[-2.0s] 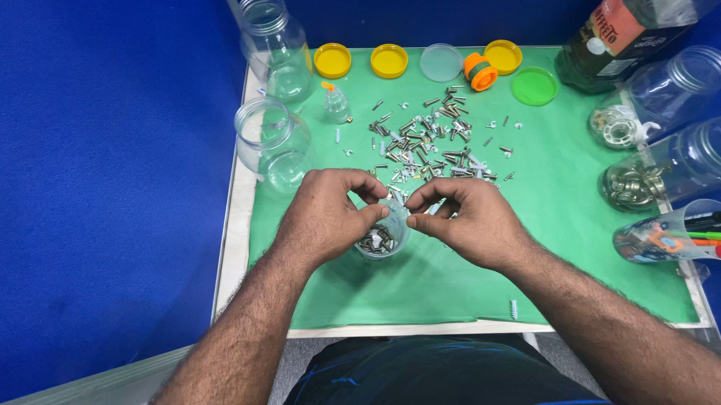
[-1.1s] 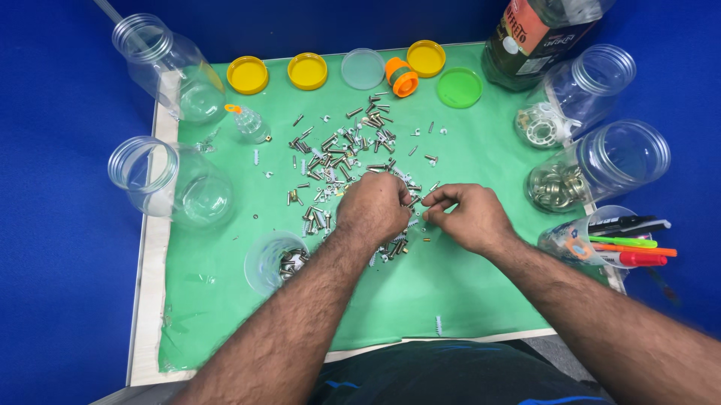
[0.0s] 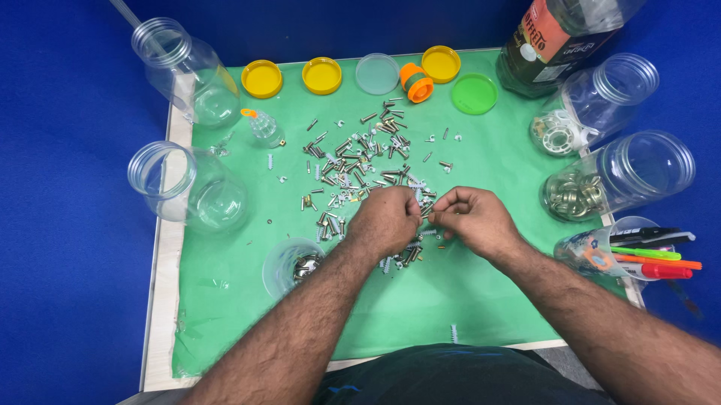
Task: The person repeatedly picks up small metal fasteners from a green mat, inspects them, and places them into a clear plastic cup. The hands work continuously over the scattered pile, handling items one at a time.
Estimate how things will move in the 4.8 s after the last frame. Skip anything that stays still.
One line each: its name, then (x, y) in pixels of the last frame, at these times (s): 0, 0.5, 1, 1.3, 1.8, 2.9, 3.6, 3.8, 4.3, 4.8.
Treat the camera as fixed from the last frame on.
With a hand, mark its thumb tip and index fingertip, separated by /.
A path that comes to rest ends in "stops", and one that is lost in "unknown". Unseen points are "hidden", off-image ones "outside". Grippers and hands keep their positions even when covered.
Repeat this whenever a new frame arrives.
short silver screw: (426, 216) (336, 238) (238, 287) hidden hidden hidden hidden hidden hidden hidden
long silver bolt: hidden hidden hidden hidden hidden (435, 201) (439, 207) (440, 206) (343, 244) (241, 290)
left hand: (416, 222)/(411, 223) (323, 245)/(321, 231) (224, 297)/(227, 283) (231, 298)/(235, 281) (312, 253)/(314, 236) (429, 217)/(426, 208) (431, 209)/(427, 209) (431, 208)/(427, 208) (339, 257)/(333, 244) (229, 305)/(231, 285)
right hand: (430, 218)/(434, 214) (345, 247)/(347, 234) (241, 303)/(249, 283) (255, 307)/(260, 285) (344, 267)/(351, 249) (449, 213)/(446, 200) (442, 211)/(449, 204) (443, 210)/(442, 202) (349, 252)/(353, 234) (246, 306)/(254, 281)

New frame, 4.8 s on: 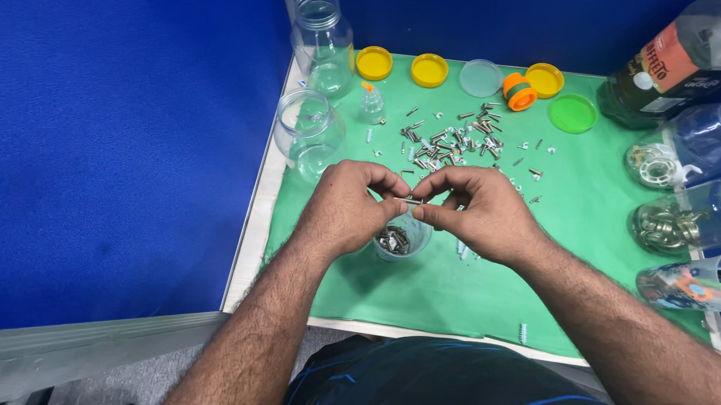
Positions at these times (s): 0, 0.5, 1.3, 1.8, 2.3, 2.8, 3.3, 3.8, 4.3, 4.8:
long silver bolt: (409, 201) (398, 229) hidden hidden hidden hidden hidden hidden hidden hidden
silver bolt: hidden hidden hidden (560, 174) (556, 174) (569, 173) (542, 173) (424, 196) (403, 211) hidden
left hand: (401, 210)/(401, 196) (398, 217)/(393, 199) (536, 187)/(535, 174) (553, 181)/(550, 174) (548, 178)/(546, 172) (564, 178)/(560, 170) (539, 177)/(539, 165) (419, 204)/(417, 192) (398, 219)/(397, 206) (440, 199)/(443, 185)
right hand: (414, 215)/(419, 198) (410, 234)/(410, 208) (556, 205)/(560, 196) (578, 190)/(581, 183) (554, 185)/(558, 178) (573, 182)/(576, 176) (543, 181)/(548, 171) (430, 204)/(433, 193) (408, 220)/(411, 210) (479, 201)/(479, 191)

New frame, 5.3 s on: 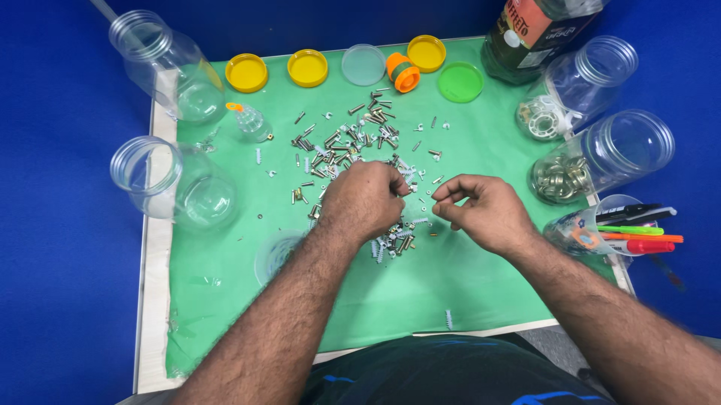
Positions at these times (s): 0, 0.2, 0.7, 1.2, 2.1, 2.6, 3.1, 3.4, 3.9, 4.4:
short silver screw: hidden hidden hidden (434, 177) (274, 235) (230, 252) hidden hidden hidden hidden
left hand: (394, 206)/(399, 196) (408, 205)/(414, 196) (417, 188)/(412, 184) (426, 174)/(424, 179) (268, 252)/(267, 236) (221, 271)/(223, 251) (273, 241)/(267, 224) (352, 198)/(349, 184) (398, 179)/(402, 175) (400, 175)/(393, 166)
right hand: (436, 211)/(439, 201) (451, 208)/(452, 198) (441, 189)/(435, 180) (437, 181)/(433, 180) (284, 242)/(288, 231) (243, 263)/(253, 248) (313, 248)/(319, 233) (394, 216)/(400, 207) (421, 182)/(422, 171) (413, 173)/(415, 164)

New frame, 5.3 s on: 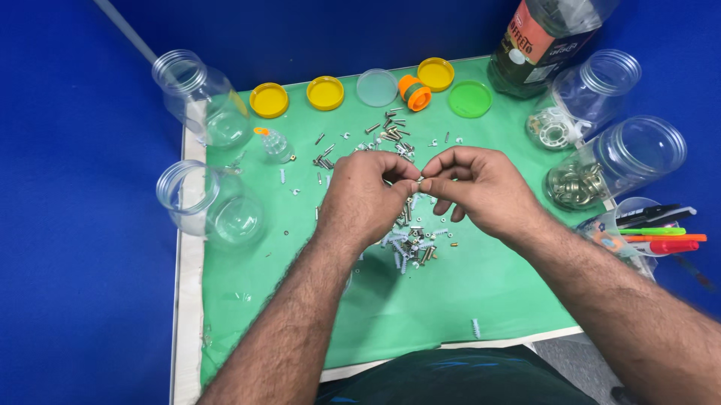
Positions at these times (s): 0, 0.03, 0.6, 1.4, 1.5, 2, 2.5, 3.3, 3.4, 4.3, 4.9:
silver bolt: (419, 181) (412, 183) (308, 245) hidden hidden hidden hidden hidden hidden hidden hidden
small silver screw: hidden hidden hidden hidden hidden hidden hidden (445, 178) (433, 189) (293, 274) hidden
left hand: (412, 188)/(411, 181) (405, 191)/(405, 184) (297, 254)/(300, 233) (345, 227)/(343, 211) (367, 216)/(367, 198) (418, 212)/(407, 199) (424, 198)/(412, 185) (445, 185)/(435, 184) (434, 196)/(425, 185) (283, 291)/(282, 278) (368, 234)/(366, 219)
right hand: (426, 185)/(427, 179) (419, 189)/(420, 182) (312, 255)/(317, 238) (402, 236)/(407, 224) (418, 231)/(422, 219) (426, 215)/(431, 216) (432, 209)/(437, 209) (455, 181)/(451, 183) (447, 192)/(443, 189) (305, 281)/(308, 266) (400, 234)/(405, 226)

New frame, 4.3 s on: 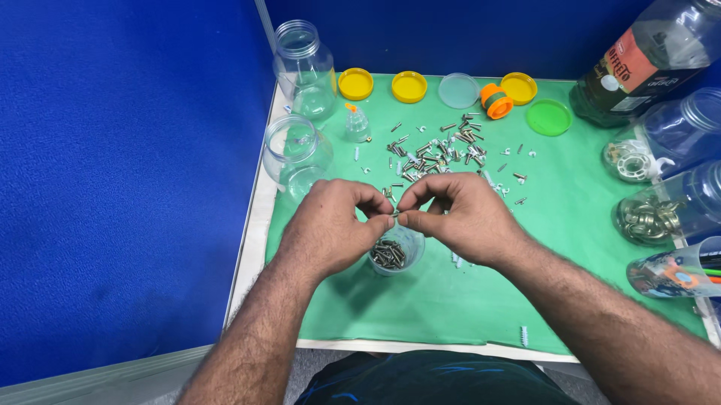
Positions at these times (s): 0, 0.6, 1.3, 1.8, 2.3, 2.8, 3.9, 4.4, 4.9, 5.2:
small metal fastener: hidden hidden hidden hidden hidden hidden (521, 154) (404, 196) hidden hidden
left hand: (389, 225)/(384, 215) (472, 191)/(469, 178) (501, 185)/(501, 174) (505, 163)/(506, 157) (515, 168)/(514, 158) (507, 169)/(514, 162) (531, 163)/(514, 153) (400, 203)/(395, 187) (405, 217)/(405, 195) (466, 197)/(464, 178)
right hand: (405, 223)/(407, 211) (498, 201)/(501, 195) (534, 172)/(540, 164) (518, 172)/(521, 165) (523, 178)/(523, 169) (545, 188)/(546, 180) (528, 160)/(522, 158) (412, 204)/(413, 194) (438, 227)/(439, 215) (522, 220)/(521, 210)

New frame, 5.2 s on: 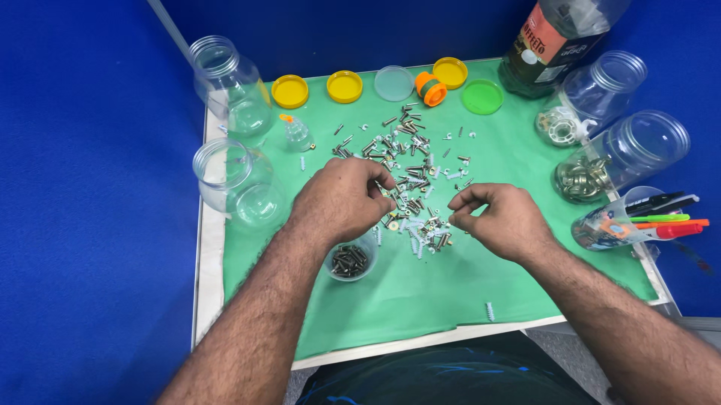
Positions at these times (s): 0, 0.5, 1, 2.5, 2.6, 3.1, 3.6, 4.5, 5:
tiny metal fastener: hidden hidden hidden (415, 143) (394, 154) (325, 221) hidden hidden hidden
left hand: (390, 210)/(388, 190) (429, 188)/(429, 172) (429, 187)/(430, 184) (413, 146)/(408, 144) (392, 158)/(385, 157) (322, 228)/(315, 217) (330, 228)/(323, 215) (430, 183)/(438, 173) (428, 171)/(426, 161)
right hand: (454, 222)/(454, 211) (471, 209)/(470, 200) (460, 190)/(460, 184) (416, 155)/(417, 152) (394, 164)/(399, 162) (337, 231)/(341, 221) (363, 231)/(362, 219) (455, 191)/(454, 186) (441, 189)/(445, 184)

